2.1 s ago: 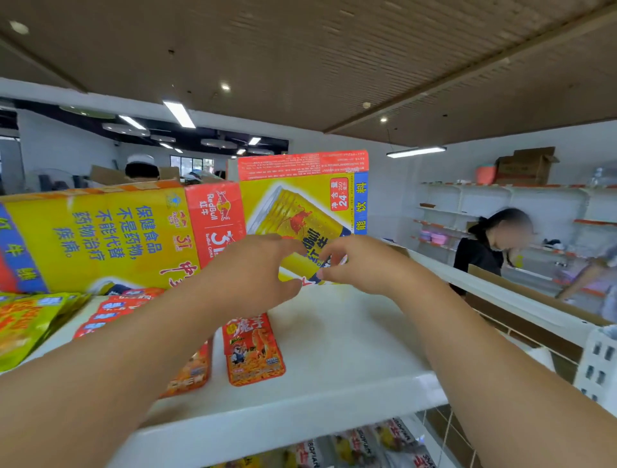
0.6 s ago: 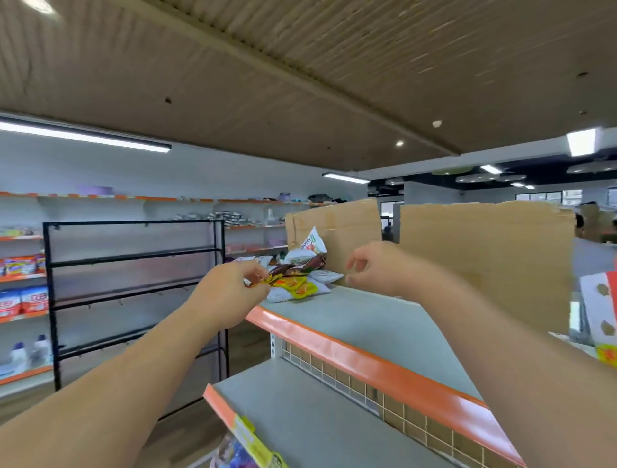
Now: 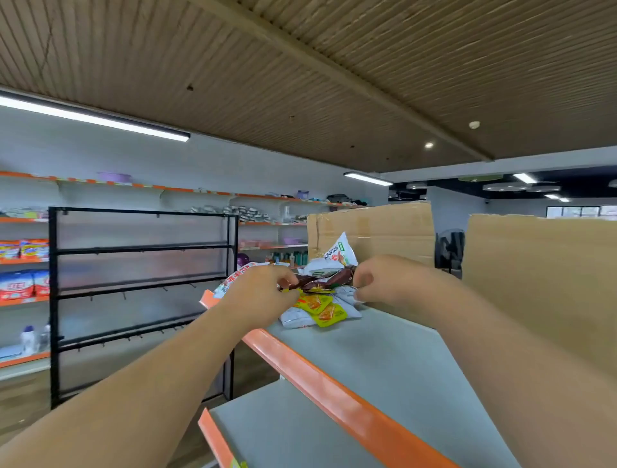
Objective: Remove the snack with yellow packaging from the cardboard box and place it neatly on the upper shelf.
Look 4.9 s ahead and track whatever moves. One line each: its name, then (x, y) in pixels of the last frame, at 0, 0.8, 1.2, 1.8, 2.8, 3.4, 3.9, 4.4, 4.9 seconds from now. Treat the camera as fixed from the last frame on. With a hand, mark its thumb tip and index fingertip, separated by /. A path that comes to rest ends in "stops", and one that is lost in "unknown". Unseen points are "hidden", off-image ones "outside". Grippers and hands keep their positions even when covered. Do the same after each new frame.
small yellow snack packet: (313, 303) (344, 316) (377, 323) (431, 371) (406, 343) (613, 364) outside outside outside
small yellow snack packet: (330, 315) (330, 319) (370, 321) (452, 369) (458, 353) outside hidden outside outside
left hand: (296, 291)/(299, 285) (313, 314)/(325, 302) (346, 293)/(340, 297) (402, 346)/(418, 342) (390, 339)/(400, 319) outside outside outside outside
right hand: (356, 294)/(360, 295) (335, 309)/(335, 299) (386, 314)/(379, 304) (430, 361)/(462, 361) (440, 355)/(456, 342) outside unknown

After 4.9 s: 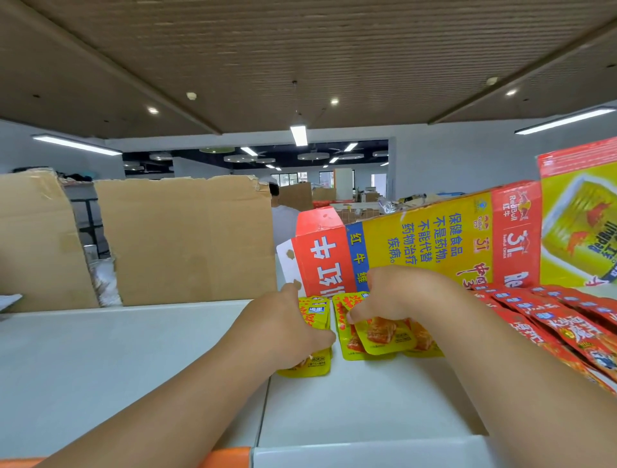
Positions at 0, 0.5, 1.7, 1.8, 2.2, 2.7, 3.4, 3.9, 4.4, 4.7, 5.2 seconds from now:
small yellow snack packet: (379, 326) (371, 335) (366, 340) stops
left hand: (332, 329)/(300, 296) (334, 325)/(306, 302) (334, 324)/(308, 309) (336, 323)/(312, 297) (336, 327)/(312, 299) (320, 294)/(305, 282) (322, 328)/(320, 305) (322, 325)/(322, 302) (323, 327)/(321, 302) (332, 330)/(320, 305) (335, 327)/(321, 307)
right hand: (343, 316)/(369, 290) (337, 328)/(364, 293) (340, 319)/(366, 290) (344, 311)/(368, 285) (346, 303)/(366, 286) (344, 272)/(362, 265) (334, 275)/(349, 273) (336, 278)/(350, 277) (334, 282)/(349, 280) stops

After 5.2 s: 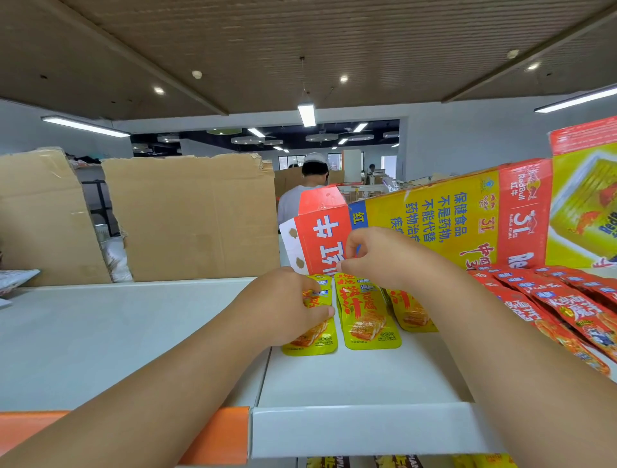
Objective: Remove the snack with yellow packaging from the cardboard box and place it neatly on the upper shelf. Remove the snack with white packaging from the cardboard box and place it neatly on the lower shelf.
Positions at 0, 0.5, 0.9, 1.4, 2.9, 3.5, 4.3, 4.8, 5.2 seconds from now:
white yam chip bag: hidden hidden hidden hidden outside outside outside outside (58, 307)
white yam chip bag: hidden hidden outside outside outside outside outside (116, 234) (209, 301)
left hand: (335, 302)/(322, 284) (334, 293)/(323, 269) (288, 245)/(280, 213) (121, 236)/(122, 201) outside outside outside outside (75, 298)/(81, 289)
right hand: (337, 263)/(351, 262) (335, 265)/(347, 263) (303, 228)/(304, 212) (147, 211)/(158, 187) outside outside outside (45, 183)/(44, 190) (188, 260)/(199, 253)

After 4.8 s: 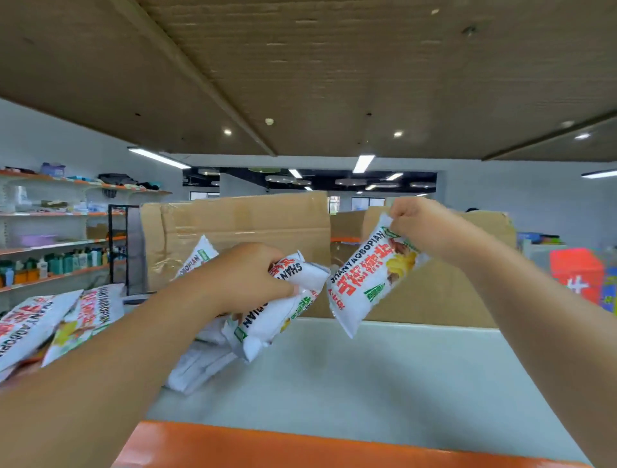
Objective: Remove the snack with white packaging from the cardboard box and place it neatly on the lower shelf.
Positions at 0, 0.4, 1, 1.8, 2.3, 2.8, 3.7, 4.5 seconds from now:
white yam chip bag: (275, 305) (374, 343) (369, 349) (369, 350) (373, 352) (379, 355) outside hidden
white yam chip bag: (371, 274) (449, 350) (455, 354) (471, 364) (471, 363) (476, 362) outside hidden
left hand: (299, 289)/(282, 287) (401, 337)/(381, 327) (404, 342)/(388, 313) (390, 350)/(384, 310) (402, 354)/(396, 311) (396, 362)/(396, 328) outside unknown
right hand: (393, 228)/(388, 234) (497, 311)/(495, 304) (449, 341)/(431, 311) (460, 363)/(439, 313) (462, 360)/(442, 318) (464, 363)/(437, 324) outside unknown

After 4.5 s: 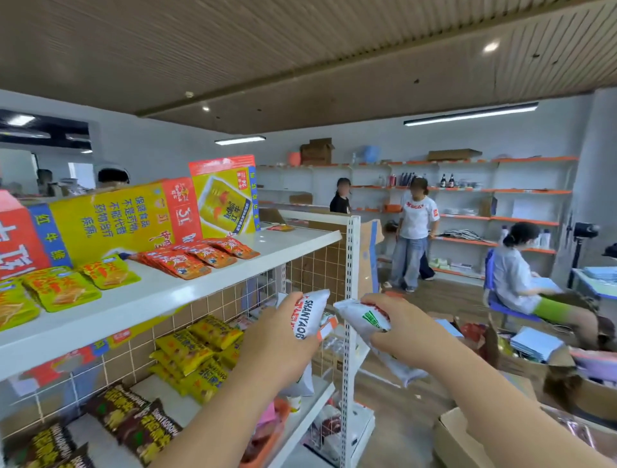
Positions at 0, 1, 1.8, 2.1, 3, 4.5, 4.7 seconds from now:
white yam chip bag: (301, 338) (283, 313) (265, 312) (246, 316) (252, 319) (247, 319) (247, 319)
white yam chip bag: (380, 338) (315, 308) (300, 319) (298, 323) (298, 324) (266, 310) (266, 309)
left hand: (317, 333)/(307, 293) (287, 311)/(282, 292) (269, 307)/(258, 299) (251, 307)/(239, 305) (259, 311)/(242, 304) stops
right hand: (368, 332)/(354, 304) (312, 307)/(305, 291) (293, 313)/(286, 299) (292, 316)/(284, 303) (292, 319)/(284, 304) (259, 313)/(254, 301) (261, 312)/(255, 300)

